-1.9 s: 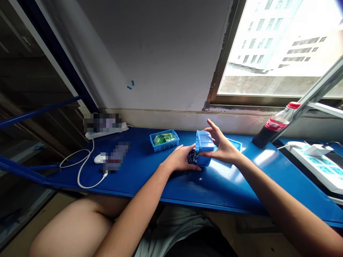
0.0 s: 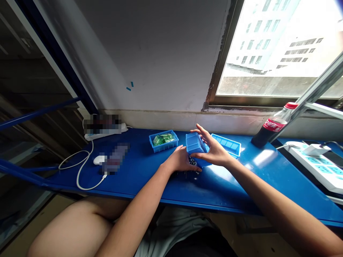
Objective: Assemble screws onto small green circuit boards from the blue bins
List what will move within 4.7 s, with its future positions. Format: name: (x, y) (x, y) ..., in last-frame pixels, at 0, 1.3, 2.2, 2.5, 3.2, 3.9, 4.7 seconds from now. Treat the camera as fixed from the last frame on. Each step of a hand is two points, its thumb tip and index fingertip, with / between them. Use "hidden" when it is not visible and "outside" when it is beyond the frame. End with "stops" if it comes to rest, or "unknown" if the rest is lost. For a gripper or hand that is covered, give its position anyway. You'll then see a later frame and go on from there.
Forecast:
blue plastic bin: (196, 148) (207, 120) (192, 138) (192, 139) (191, 139) (191, 139) (195, 139)
blue plastic bin: (227, 146) (227, 146) (227, 146) (221, 153) (225, 150) stops
left hand: (202, 172)/(202, 149) (203, 166)/(197, 146) (197, 154)/(194, 147) (181, 144)/(184, 140) (179, 142)/(181, 142) (178, 143)/(181, 143) (167, 149)/(150, 126)
right hand: (194, 156)/(197, 125) (209, 131)/(221, 100) (201, 146)/(200, 137) (203, 147)/(200, 136) (205, 144)/(202, 143) (204, 143)/(200, 143) (169, 140)/(166, 134)

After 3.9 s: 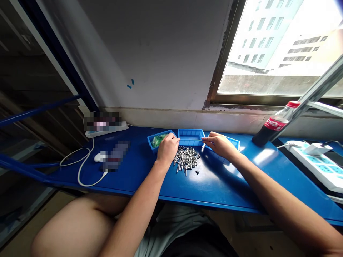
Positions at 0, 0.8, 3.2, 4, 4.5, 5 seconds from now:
blue plastic bin: (159, 141) (164, 140) (173, 135) (157, 134) (161, 138) (161, 138)
bunch of bagged green circuit boards: (158, 141) (163, 139) (188, 143) (211, 143) (212, 143) (214, 142)
left hand: (178, 141)/(181, 142) (167, 147)/(151, 124) (179, 145)/(165, 122) (159, 138)/(146, 125) (160, 137)/(147, 126) (226, 155)/(231, 147)
right hand: (204, 141)/(200, 141) (169, 138)/(167, 132) (179, 142)/(182, 139) (206, 147)/(212, 138) (207, 146)/(213, 138) unknown

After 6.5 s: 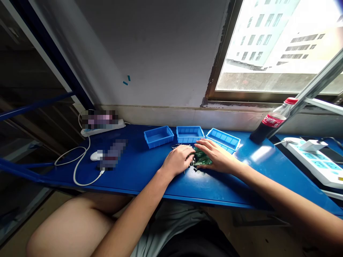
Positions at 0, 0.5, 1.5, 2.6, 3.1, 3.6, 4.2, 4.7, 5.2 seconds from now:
small bagged green circuit board: hidden hidden hidden hidden hidden hidden (193, 146) (195, 140) (197, 134)
left hand: (193, 155)/(196, 152) (203, 164)/(203, 163) (175, 140)/(176, 133) (177, 140)/(179, 138) (175, 140)/(179, 137) (178, 134)/(176, 127) (193, 142)/(196, 141) (198, 145)/(197, 135) (195, 140)/(194, 132)
right hand: (198, 167)/(194, 145) (200, 167)/(196, 147) (207, 137)/(203, 130) (203, 139)/(200, 137) (203, 139)/(200, 139) (205, 138)/(203, 137) (197, 150)/(194, 152) (201, 140)/(199, 139) (200, 138)/(203, 131)

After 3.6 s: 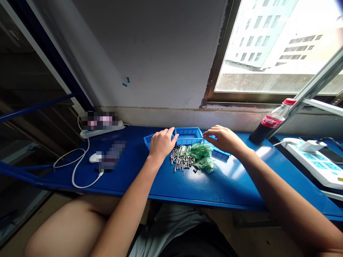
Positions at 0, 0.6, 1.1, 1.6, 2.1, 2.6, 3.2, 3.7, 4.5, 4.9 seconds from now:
small bagged green circuit board: hidden (192, 147) (194, 141) (196, 136) (194, 137) (195, 138) (198, 136) (194, 136) (189, 137) (193, 138)
left hand: (177, 135)/(176, 128) (193, 143)/(195, 142) (197, 146)/(196, 136) (194, 141)/(193, 133) (194, 141)/(195, 137) (194, 141)/(194, 136) (196, 143)/(197, 140) (195, 141)/(194, 134) (192, 138)/(190, 129) (194, 141)/(190, 128)
right hand: (204, 139)/(202, 138) (196, 151)/(194, 153) (200, 141)/(198, 140) (200, 139)/(202, 132) (203, 137)/(199, 128) (197, 142)/(197, 139) (199, 140)/(203, 137) (199, 141)/(198, 136) (196, 144)/(195, 138) (198, 141)/(196, 141)

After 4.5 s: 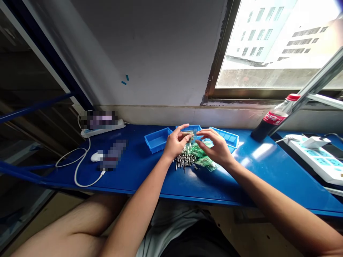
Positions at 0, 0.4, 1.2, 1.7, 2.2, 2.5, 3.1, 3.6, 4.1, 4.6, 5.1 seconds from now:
small bagged green circuit board: (190, 136) (194, 136) (190, 134) (192, 135) (192, 132) (195, 136) (194, 134) (177, 130) (173, 134) (169, 137) (165, 140)
left hand: (193, 137)/(191, 128) (195, 139)/(191, 127) (194, 138)/(193, 134) (194, 138)/(190, 131) (194, 137)/(193, 132) (194, 139)/(191, 130) (197, 140)/(197, 133) (175, 132)/(180, 130) (167, 136)/(173, 136) (180, 136)/(188, 135) (195, 140)/(197, 138)
right hand: (197, 143)/(196, 136) (199, 139)/(198, 139) (200, 139)/(196, 137) (198, 139)/(198, 139) (196, 141)/(196, 135) (198, 140)/(198, 135) (201, 140)/(195, 140) (200, 141)/(195, 138) (189, 159)/(183, 160) (189, 159)/(186, 161) (198, 142)/(200, 139)

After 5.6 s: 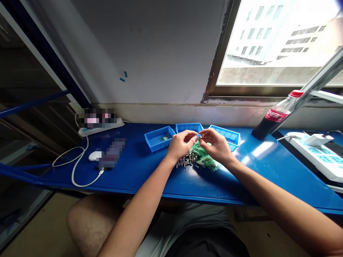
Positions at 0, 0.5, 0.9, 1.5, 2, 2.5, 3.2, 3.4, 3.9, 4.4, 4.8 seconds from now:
small metal screw: (198, 136) (195, 136) (195, 138) (195, 138) (196, 139) (195, 138) (198, 135) (197, 137) (196, 138) (198, 135) (208, 130)
left hand: (198, 138)/(199, 137) (197, 139)/(200, 140) (196, 142)/(200, 138) (194, 141)/(198, 136) (196, 138)/(198, 145) (196, 141)/(199, 139) (194, 138)/(197, 131) (198, 138)/(199, 140) (196, 140)/(198, 138) (195, 139)/(196, 128) (199, 150)/(200, 144)
right hand: (199, 140)/(199, 136) (200, 140)/(195, 137) (199, 141)/(195, 141) (197, 142)/(198, 137) (198, 141)/(196, 139) (197, 140)/(197, 140) (198, 140)/(197, 134) (199, 139)/(197, 138) (197, 140)/(198, 139) (200, 138)/(203, 131) (209, 130)/(214, 128)

